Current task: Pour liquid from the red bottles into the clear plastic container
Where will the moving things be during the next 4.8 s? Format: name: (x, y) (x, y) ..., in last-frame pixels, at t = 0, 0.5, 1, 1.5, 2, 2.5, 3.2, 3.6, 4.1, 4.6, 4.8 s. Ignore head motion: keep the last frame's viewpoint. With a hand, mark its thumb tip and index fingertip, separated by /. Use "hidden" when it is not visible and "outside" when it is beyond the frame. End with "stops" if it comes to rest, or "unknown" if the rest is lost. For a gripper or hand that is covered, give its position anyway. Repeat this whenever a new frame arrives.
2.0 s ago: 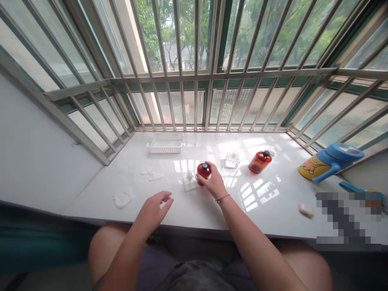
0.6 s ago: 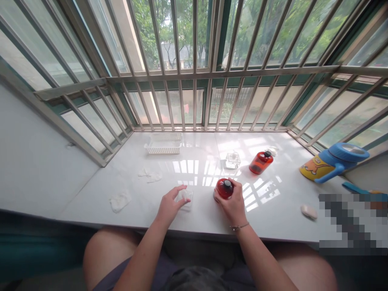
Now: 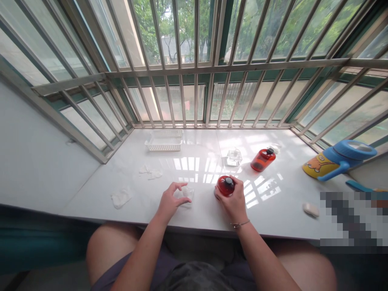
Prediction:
red bottle: (226, 187) (225, 186) (226, 187) (225, 186) (225, 186) (226, 187) (226, 187) (227, 195) (223, 192) stops
black bottle cap: (229, 182) (229, 181) (229, 182) (228, 181) (229, 181) (229, 182) (229, 182) (227, 190) (227, 190) (228, 189) (227, 186)
small translucent white cap: (185, 192) (185, 190) (186, 190) (185, 189) (180, 185) hidden hidden (160, 175) stops
left hand: (191, 199)/(183, 191) (191, 197)/(183, 185) (191, 196)/(184, 189) (190, 193)/(188, 189) (184, 187)/(185, 181) (159, 174)/(161, 168) (170, 171)/(173, 166) (228, 195)/(235, 184) (234, 200)/(226, 184) (228, 193)/(232, 188) (229, 189)/(228, 183)
right hand: (218, 187)/(231, 176) (217, 187)/(231, 176) (217, 187)/(231, 176) (217, 187)/(231, 176) (217, 188)/(231, 176) (217, 188)/(231, 176) (217, 188)/(231, 176) (217, 197)/(225, 183) (214, 200)/(225, 184) stops

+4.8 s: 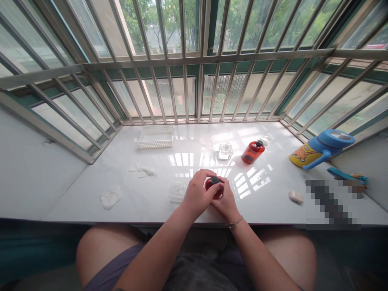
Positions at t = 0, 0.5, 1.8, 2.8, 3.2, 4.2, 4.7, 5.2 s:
red bottle: (214, 189) (214, 189) (214, 190) (212, 190) (214, 187) (215, 183) stops
black bottle cap: (215, 181) (154, 186) (152, 195) stops
clear square plastic container: (177, 192) (177, 192) (181, 193) (189, 202) stops
left hand: (219, 184)/(217, 178) (158, 188)/(156, 185) (187, 201)/(177, 185) (197, 215)/(187, 189) stops
right hand: (205, 194)/(216, 179) (206, 193)/(216, 178) (204, 196)/(217, 181) (214, 191)/(209, 179) (216, 190)/(205, 180) (215, 185)/(202, 179) stops

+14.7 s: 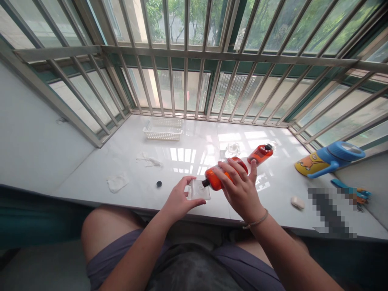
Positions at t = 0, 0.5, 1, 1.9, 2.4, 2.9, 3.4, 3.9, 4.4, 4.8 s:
red bottle: (226, 174) (219, 191) (209, 189) (210, 191) (210, 191) (210, 188) (210, 189) (210, 188) (211, 188) (215, 192)
black bottle cap: (159, 184) (159, 184) (159, 184) (173, 183) (215, 219) (213, 185) (214, 187) (213, 185) (214, 187) (217, 189)
clear square plastic container: (199, 191) (191, 193) (185, 192) stops
left hand: (205, 202)/(196, 180) (195, 202)/(189, 182) (186, 200)/(180, 176) (177, 184)/(176, 181) (208, 209)/(218, 217) (215, 199)/(211, 174) (213, 196)/(211, 176) (215, 196)/(211, 175) (215, 198)/(211, 176) (214, 205)/(212, 178)
right hand: (225, 178)/(213, 170) (209, 197)/(222, 181) (201, 196)/(210, 179) (225, 221)/(221, 211) (217, 219)/(213, 212) (215, 186)/(210, 181) (213, 189)/(219, 183) (221, 193)/(224, 186) (213, 193)/(220, 181) (210, 192)/(210, 185)

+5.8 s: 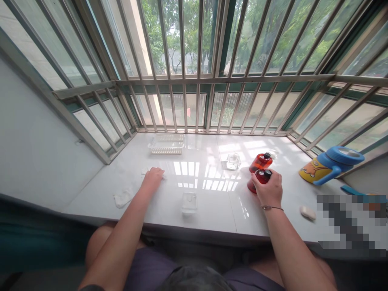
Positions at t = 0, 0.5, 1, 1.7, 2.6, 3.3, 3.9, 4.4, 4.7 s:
small translucent white cap: (170, 182) (177, 186) (188, 195) stops
left hand: (161, 177)/(166, 174) (181, 190)/(180, 185) (191, 201)/(192, 193) (195, 207)/(190, 196) (194, 206)/(186, 197) (194, 206)/(187, 197) (195, 206)/(189, 196) stops

